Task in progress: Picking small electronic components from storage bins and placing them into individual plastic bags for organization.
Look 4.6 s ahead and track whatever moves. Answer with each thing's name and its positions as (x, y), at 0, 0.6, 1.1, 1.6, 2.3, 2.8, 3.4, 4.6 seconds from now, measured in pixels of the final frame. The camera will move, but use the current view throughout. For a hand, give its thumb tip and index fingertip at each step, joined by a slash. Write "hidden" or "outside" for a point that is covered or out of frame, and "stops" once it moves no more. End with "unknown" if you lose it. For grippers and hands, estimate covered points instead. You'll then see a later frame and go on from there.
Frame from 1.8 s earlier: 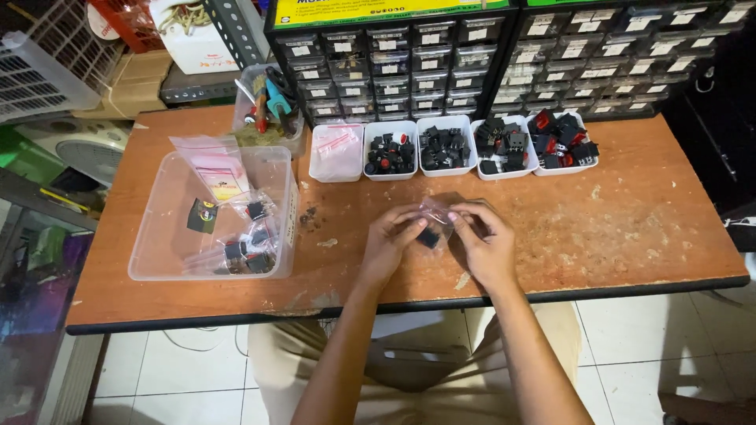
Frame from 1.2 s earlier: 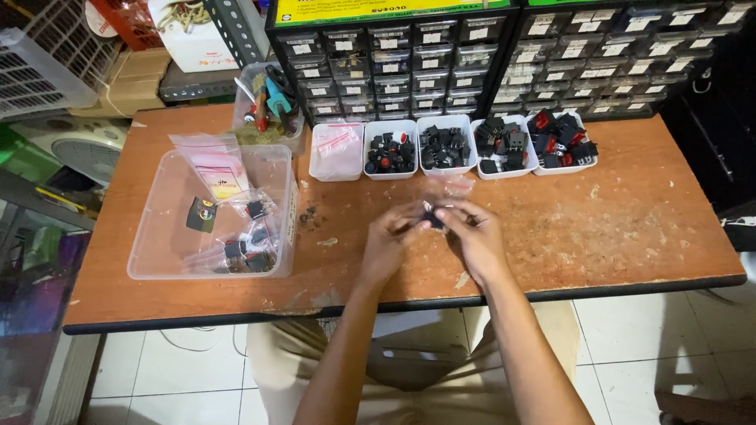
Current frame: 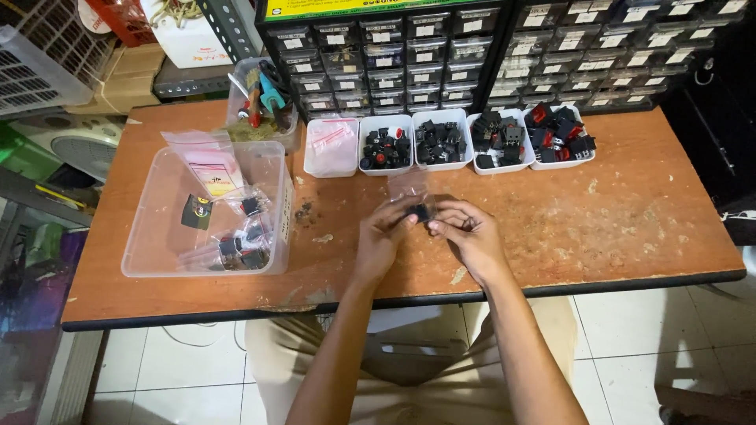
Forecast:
small clear zip bag with black switch: (413, 201) (414, 200) (412, 199) (417, 206) (422, 210) (425, 210) stops
right hand: (431, 226)/(436, 203) (433, 232)/(441, 203) (435, 227)/(442, 202) (435, 220)/(436, 211) (433, 229)/(437, 212) (426, 228)/(430, 216) stops

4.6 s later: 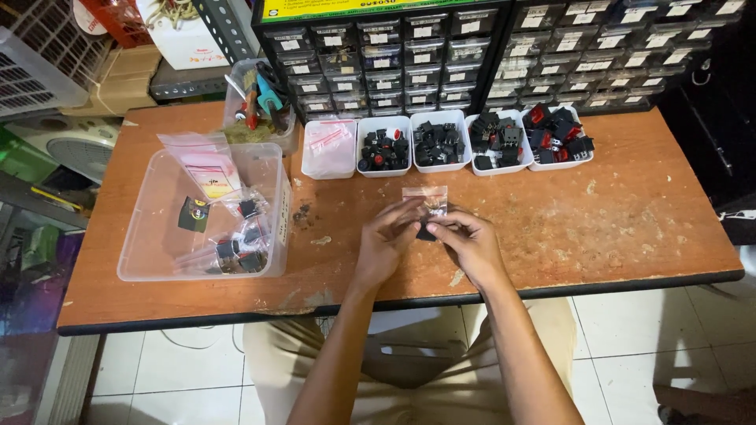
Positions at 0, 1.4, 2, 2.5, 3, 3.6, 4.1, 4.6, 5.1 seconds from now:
small clear zip bag with black switch: (426, 214) (431, 220) (435, 220) (435, 225) (437, 223) (434, 218) (432, 222) (434, 229) (434, 228)
left hand: (422, 225)/(422, 199) (415, 218)/(408, 192) (428, 228)/(427, 209) (428, 228)/(429, 214) (428, 235)/(426, 208) (424, 242)/(425, 200) (430, 237)/(429, 208) (427, 233)/(427, 207) (429, 228)/(430, 202)
right hand: (429, 228)/(429, 220) (437, 220)/(438, 210) (439, 217)/(442, 207) (427, 231)/(427, 219) (438, 212)/(437, 206) (435, 232)/(441, 202) (430, 234)/(431, 214) (426, 235)/(435, 225) (438, 219)/(436, 216)

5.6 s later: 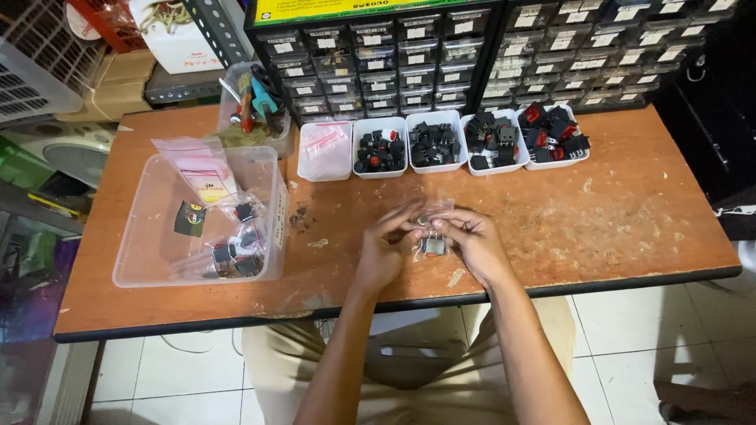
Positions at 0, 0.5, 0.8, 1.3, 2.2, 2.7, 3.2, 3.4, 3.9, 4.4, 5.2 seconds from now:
left hand: (425, 231)/(424, 198) (421, 223)/(417, 206) (417, 218)/(419, 213) (420, 219)/(420, 215) (431, 224)/(433, 219) (427, 221)/(430, 217) (416, 216)/(420, 212) (426, 221)/(425, 217) (418, 219)/(419, 216) (421, 221)/(421, 215) (429, 223)/(429, 217)

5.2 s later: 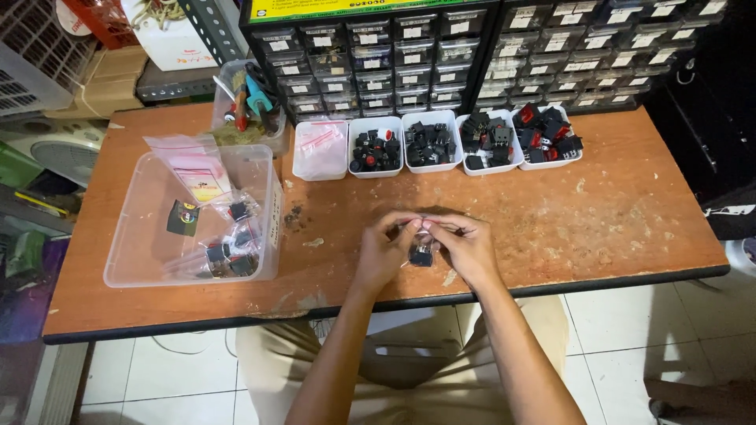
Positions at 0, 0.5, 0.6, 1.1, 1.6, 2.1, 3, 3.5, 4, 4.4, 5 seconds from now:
small clear zip bag with black switch: (422, 244) (415, 242) (415, 242) (417, 244) (418, 241) (425, 229) (423, 212) (421, 208) (419, 209) (418, 224) (380, 251)
left hand: (425, 222)/(425, 216) (414, 221)/(413, 215) (414, 221)/(412, 214) (420, 223)/(421, 217) (416, 220)/(415, 214) (415, 218)/(411, 210) (405, 213)/(405, 202) (419, 229)/(407, 205) (410, 220)/(404, 204) (406, 226)/(396, 229) (367, 266)/(389, 228)
right hand: (424, 224)/(424, 216) (425, 225)/(426, 213) (425, 225)/(425, 215) (425, 228)/(424, 217) (421, 228)/(430, 203) (419, 238)/(433, 196) (422, 237)/(428, 209) (433, 225)/(440, 210) (435, 228)/(442, 203) (416, 239)/(417, 213) (385, 225)/(382, 217)

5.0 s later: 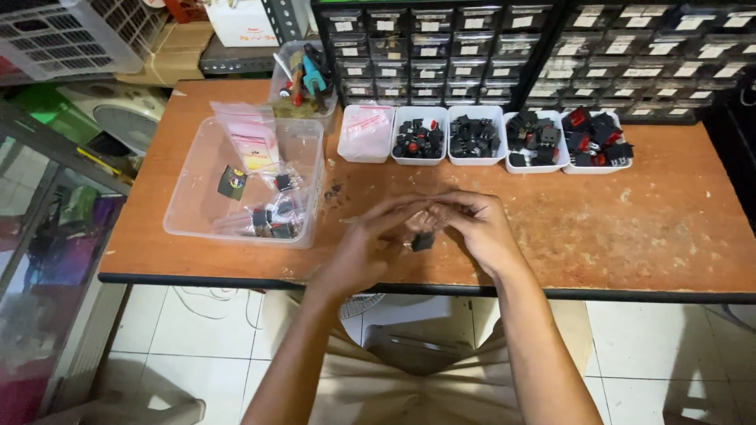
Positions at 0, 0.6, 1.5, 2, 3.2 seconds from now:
small clear zip bag with black switch: (422, 229) (221, 175) (271, 197) stops
left hand: (408, 241)/(436, 205) (207, 165)/(207, 138) (387, 147)/(384, 126) (370, 136)/(360, 117) (372, 143)/(363, 147)
right hand: (427, 207)/(424, 199) (416, 208)/(412, 206) (488, 186)/(485, 177) (480, 195)/(477, 186) (477, 196)/(476, 189)

